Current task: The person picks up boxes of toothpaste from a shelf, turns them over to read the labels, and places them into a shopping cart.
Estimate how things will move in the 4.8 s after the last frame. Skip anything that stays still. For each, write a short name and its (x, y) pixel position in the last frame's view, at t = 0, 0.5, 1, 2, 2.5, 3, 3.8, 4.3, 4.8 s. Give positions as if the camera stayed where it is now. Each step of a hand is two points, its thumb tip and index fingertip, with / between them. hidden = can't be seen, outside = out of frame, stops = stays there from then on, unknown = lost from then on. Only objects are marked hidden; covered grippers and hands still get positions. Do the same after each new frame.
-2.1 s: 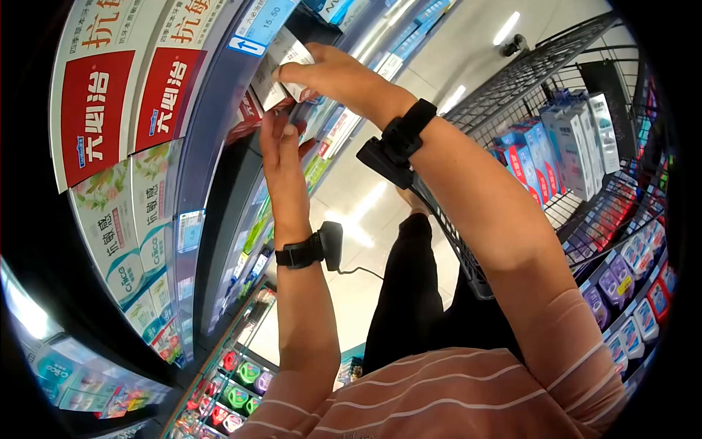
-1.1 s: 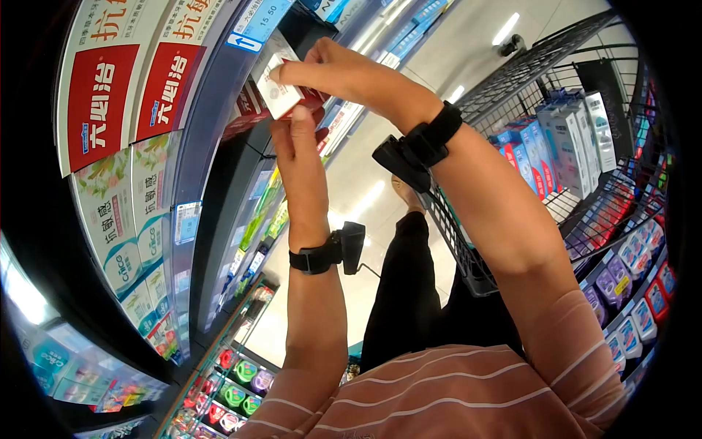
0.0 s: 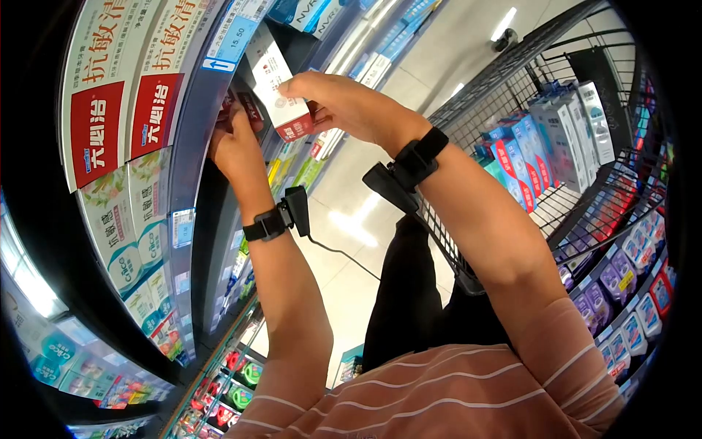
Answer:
white and red toothpaste box: (275, 85) (290, 85) (297, 103) (569, 173) (563, 159) stops
pair of white and red toothpaste boxes: (249, 110) (249, 110) (249, 110) (249, 110) (249, 110) (249, 110) (249, 110) (252, 88) (240, 83)
left hand: (241, 102)/(235, 105) (231, 92)/(239, 103) (271, 120)/(291, 104) (571, 185)/(559, 170) (571, 182)/(558, 171) (569, 176)/(553, 160) (251, 126)/(256, 124) (254, 75)/(232, 93) (256, 84)/(251, 101)
right hand: (286, 87)/(282, 101) (300, 92)/(295, 108) (309, 139)/(306, 118) (575, 196)/(561, 184) (571, 185)/(568, 171) (585, 179)/(578, 168) (516, 195)/(495, 179) (510, 198)/(489, 185) (528, 204)/(507, 193)

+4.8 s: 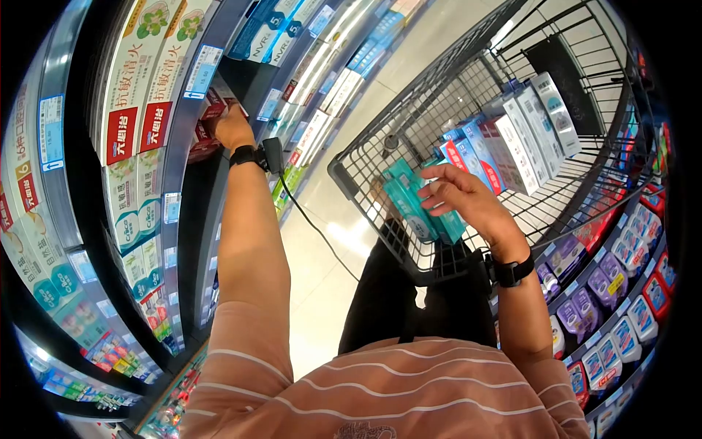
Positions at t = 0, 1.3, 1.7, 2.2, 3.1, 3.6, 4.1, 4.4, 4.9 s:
pair of white and red toothpaste boxes: (223, 101) (246, 130) (336, 178) (479, 168) (497, 169) (489, 159) stops
left hand: (235, 102)/(233, 115) (254, 152)/(259, 148) (353, 223)/(349, 207) (477, 206)/(464, 192) (500, 186)/(486, 174) (289, 173)/(281, 166) (195, 171)/(187, 164) (189, 169)/(186, 160) (195, 155)/(189, 144)
right hand: (437, 185)/(423, 178) (401, 186)/(389, 181) (418, 206)/(408, 195) (496, 184)/(500, 181) (514, 183)/(525, 167) (486, 176)/(491, 157) (295, 164)/(300, 147) (224, 122)/(236, 117) (199, 130)/(202, 118)

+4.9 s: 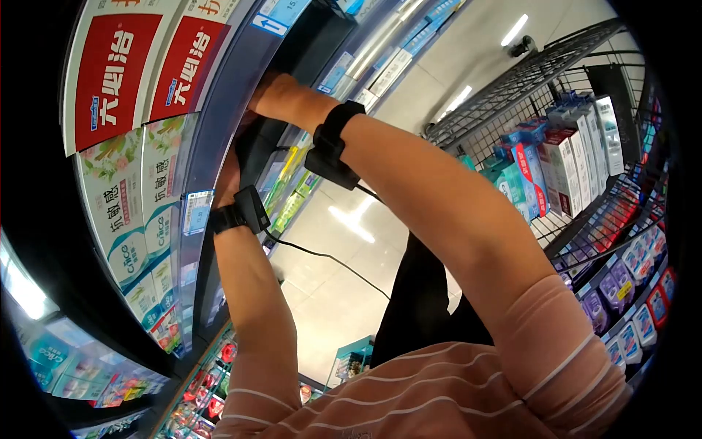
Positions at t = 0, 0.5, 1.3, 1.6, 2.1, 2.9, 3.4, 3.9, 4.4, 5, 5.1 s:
stack of white and red toothpaste boxes: (245, 117) (256, 130) (261, 120) (257, 121) (262, 107) (254, 113) (251, 119) (255, 118) (268, 113) (357, 143) (369, 154)
left hand: (223, 132)/(213, 117) (216, 159)/(229, 136) (201, 149)/(224, 116) (184, 143)/(214, 109) (181, 132)/(204, 103) (210, 150)/(225, 121) (220, 133)/(230, 112) (229, 137)/(242, 113) (236, 148)/(263, 115) (290, 191)/(320, 159) (301, 200)/(331, 168)
right hand: (230, 96)/(233, 82) (262, 106)/(277, 104) (262, 112)/(285, 79) (248, 117)/(270, 77) (250, 100)/(272, 61) (242, 136)/(245, 85) (233, 126)/(253, 60) (239, 131)/(261, 58) (269, 153)/(299, 65) (363, 238)/(417, 142) (384, 253)/(443, 161)

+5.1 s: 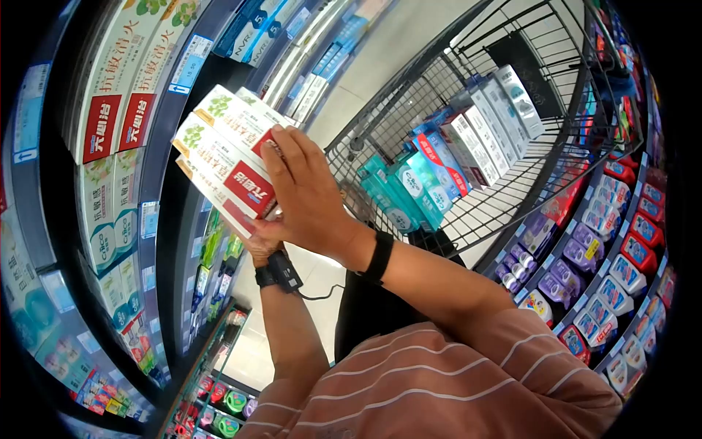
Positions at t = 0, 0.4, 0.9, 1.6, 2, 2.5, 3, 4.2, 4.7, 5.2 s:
stack of white and red toothpaste boxes: (236, 157) (286, 169) (416, 172) (447, 173) (451, 161) (459, 151) (457, 138) (456, 85) (444, 89) outside
black wire shopping cart: (466, 136) (466, 136) (466, 136) (466, 136) (466, 136) (466, 136) (466, 136) (466, 136) (466, 136) (477, 114)
left hand: (220, 206)/(241, 180) (246, 227)/(267, 190) (414, 208)/(423, 185) (458, 189)/(444, 183) (460, 180)/(441, 175) (470, 181)/(445, 178) (379, 203)/(353, 201) (366, 209)/(351, 204) (367, 211)/(358, 210) (373, 215)/(378, 217)
right hand: (258, 222)/(269, 147) (341, 257)/(367, 179) (475, 232)/(498, 181) (484, 188)/(480, 173) (491, 184)/(490, 180) (488, 201)/(495, 175) (455, 181)/(478, 146) (471, 66)/(471, 81) (452, 69)/(459, 82) (503, 153)/(495, 153)

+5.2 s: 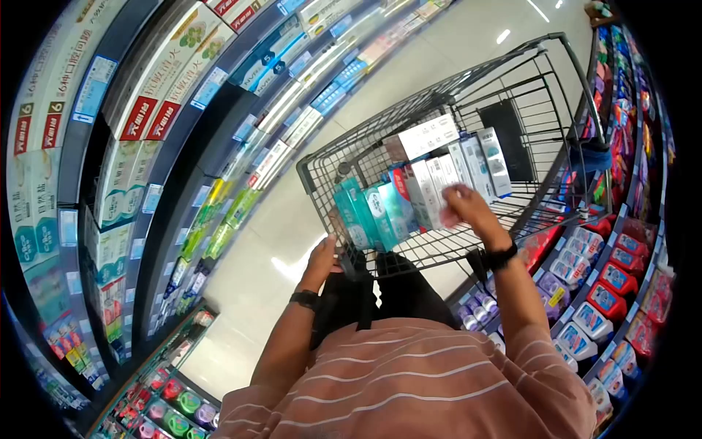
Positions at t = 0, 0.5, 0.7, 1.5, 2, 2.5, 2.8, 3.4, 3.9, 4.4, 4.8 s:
black wire shopping cart: (442, 161) (454, 155) (462, 146) (481, 98) (482, 75) (480, 57) (480, 53) stops
blue and white NVR toothpaste box: (267, 54) (267, 54) (267, 54) (267, 54) (267, 54) (267, 54) (268, 61) (269, 61) (263, 62) (286, 86) (331, 92)
left hand: (332, 234)/(338, 238) (338, 217)/(340, 222) (346, 205)/(346, 211) (386, 147)/(385, 158) (341, 107)/(343, 111) (233, 77)/(232, 87) (231, 83)/(235, 87) (226, 85)/(232, 88) (229, 93)/(237, 97) (254, 122)/(255, 122) (281, 122)/(284, 118)
right hand: (446, 194)/(444, 195) (462, 250)/(466, 237) (469, 239)/(472, 232) (506, 170)/(506, 170) (515, 135)/(515, 137) (517, 114)/(518, 116) (511, 116)/(512, 110) (496, 112)/(497, 103) (476, 104)/(477, 96) (437, 84)/(434, 80) (392, 52)/(382, 61)

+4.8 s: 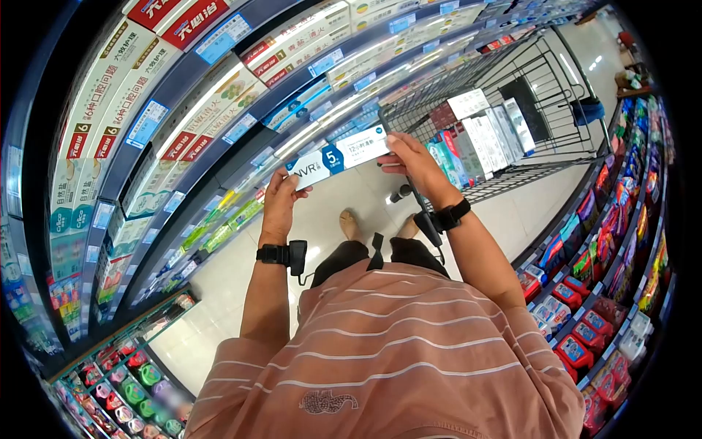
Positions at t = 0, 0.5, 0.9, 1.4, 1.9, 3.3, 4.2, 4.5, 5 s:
blue and white NVR toothpaste box: (337, 158) (351, 164) (364, 173) (385, 188) (413, 193) (418, 191) (418, 189) (414, 190) (401, 183)
left hand: (292, 176)/(295, 172) (303, 177)/(308, 164) (308, 178)/(318, 170) (325, 202)/(332, 190) (347, 208)/(345, 188) (353, 205)/(349, 184) (346, 197)/(354, 185) (345, 197)/(355, 189) (345, 188)/(351, 182)
right hand: (392, 139)/(385, 139) (403, 149)/(394, 150) (412, 157)/(402, 157) (431, 161)/(415, 159) (451, 159)/(438, 172) (456, 156)/(442, 164) (455, 152)/(442, 167) (451, 156)/(438, 167) (436, 159)/(419, 171)

